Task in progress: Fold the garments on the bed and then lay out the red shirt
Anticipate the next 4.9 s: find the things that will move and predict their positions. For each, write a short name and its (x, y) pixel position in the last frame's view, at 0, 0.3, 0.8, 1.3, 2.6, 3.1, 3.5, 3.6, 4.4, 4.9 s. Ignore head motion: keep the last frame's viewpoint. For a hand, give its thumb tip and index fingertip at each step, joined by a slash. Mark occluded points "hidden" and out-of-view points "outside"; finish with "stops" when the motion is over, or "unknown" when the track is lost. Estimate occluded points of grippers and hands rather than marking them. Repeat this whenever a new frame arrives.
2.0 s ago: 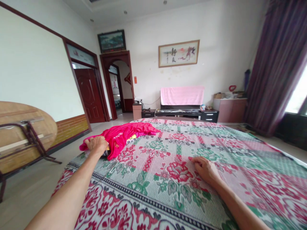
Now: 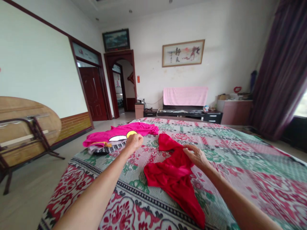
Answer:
magenta shirt with cartoon print: (118, 135) (122, 133) (124, 132) (142, 148) (114, 120) (113, 128) (113, 131) (113, 133) (113, 140) (112, 146)
left hand: (141, 139)/(142, 143) (118, 132)/(116, 132) (120, 128)/(120, 130) (138, 141)/(136, 145) (120, 126)/(118, 125) (127, 126)/(127, 128) unknown
right hand: (185, 150)/(183, 149) (183, 153)/(180, 152) (183, 152)/(181, 152) (184, 152)/(181, 152) (193, 148)/(192, 147) (191, 149)/(190, 148) (191, 149)/(189, 149) (190, 149)/(189, 149) stops

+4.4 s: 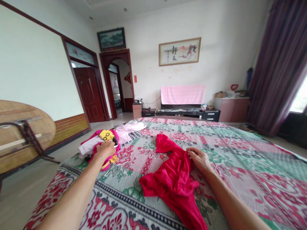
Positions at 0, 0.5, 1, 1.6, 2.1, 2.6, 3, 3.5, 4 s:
red shirt with white lettering: (174, 175) (173, 178) (171, 178) (171, 177) (174, 177) (173, 175) (170, 168) (171, 170) (166, 166)
magenta shirt with cartoon print: (106, 143) (104, 150) stops
left hand: (114, 147)/(115, 145) (161, 159)/(160, 159) (162, 163)/(163, 160) (159, 159)/(160, 162) (163, 165)/(165, 162) (159, 154)/(159, 157) (152, 147)/(152, 147) (158, 159)/(160, 156) (139, 142)/(139, 143)
right hand: (188, 151)/(186, 151) (188, 149)/(185, 151) (185, 150)/(182, 152) (192, 147)/(191, 149) (207, 145)/(204, 144) (207, 146)/(204, 144) (200, 146)/(199, 145) (199, 148)/(197, 145) (196, 148)/(196, 145)

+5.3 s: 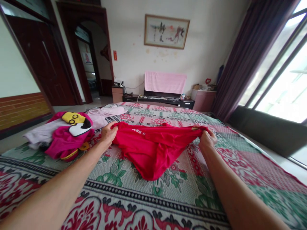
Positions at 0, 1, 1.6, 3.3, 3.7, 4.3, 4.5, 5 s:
red shirt with white lettering: (154, 146) (153, 141) (155, 139) (155, 146) (154, 147) (154, 144) (158, 145) (175, 132)
left hand: (117, 127)/(117, 123) (133, 147)/(135, 143) (129, 150)/(132, 147) (122, 149)/(125, 146) unknown
right hand: (203, 131)/(203, 128) (191, 123)/(189, 125) (176, 129)/(171, 126) (179, 152)/(178, 154) (161, 149)/(157, 146) (158, 140)/(154, 134) (154, 140)/(152, 128) (180, 114)/(179, 116)

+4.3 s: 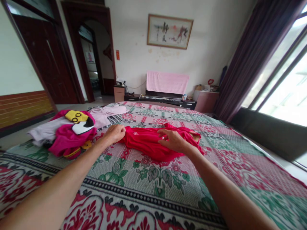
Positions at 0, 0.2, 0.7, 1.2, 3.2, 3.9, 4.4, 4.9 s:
red shirt with white lettering: (156, 144) (160, 146) (178, 133) (194, 141) hidden (165, 144) (158, 125) (170, 137)
left hand: (123, 133)/(125, 134) (137, 132)/(140, 133) (143, 131)/(144, 130) (141, 142)/(144, 143) unknown
right hand: (160, 141)/(157, 134) (156, 140)/(154, 128) (183, 114)/(182, 116) (206, 124)/(205, 120) (182, 121)/(180, 118) (181, 136)/(178, 137) (193, 110)/(191, 112) (198, 124)/(195, 120)

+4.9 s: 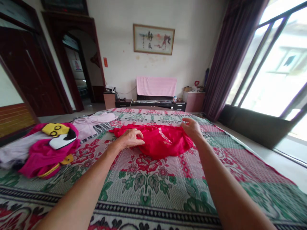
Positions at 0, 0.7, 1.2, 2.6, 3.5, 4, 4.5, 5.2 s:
red shirt with white lettering: (157, 141) (153, 140) (152, 143) (153, 143) (152, 145) (152, 144) (153, 144) (154, 143)
left hand: (142, 142)/(142, 139) (139, 152)/(139, 153) (141, 151)/(145, 146) (141, 151)/(144, 145) unknown
right hand: (182, 125)/(180, 121) (161, 144)/(169, 149) (162, 140)/(157, 139) (170, 132)/(169, 132) (153, 137)/(151, 137) (156, 133)/(154, 136) unknown

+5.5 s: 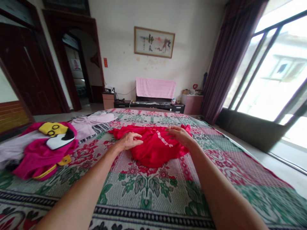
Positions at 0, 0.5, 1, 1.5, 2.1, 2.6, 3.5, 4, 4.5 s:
red shirt with white lettering: (153, 144) (155, 139) (156, 141) (155, 137) (154, 137) (154, 137) (152, 141) (152, 139) (151, 141)
left hand: (141, 143)/(141, 139) (124, 142)/(126, 136) (121, 133)/(123, 132) (112, 131)/(113, 130) (111, 131)/(113, 129) (109, 130)/(110, 127) (146, 140)/(148, 137) (125, 126)/(124, 125) (119, 125)/(117, 126)
right hand: (169, 131)/(167, 130) (142, 168)/(139, 162) (149, 138)/(147, 140) (167, 131)/(166, 135) (163, 139)/(161, 140) (159, 124)/(157, 127) (152, 133)/(150, 133) (155, 144)/(154, 143) (158, 150)/(160, 152)

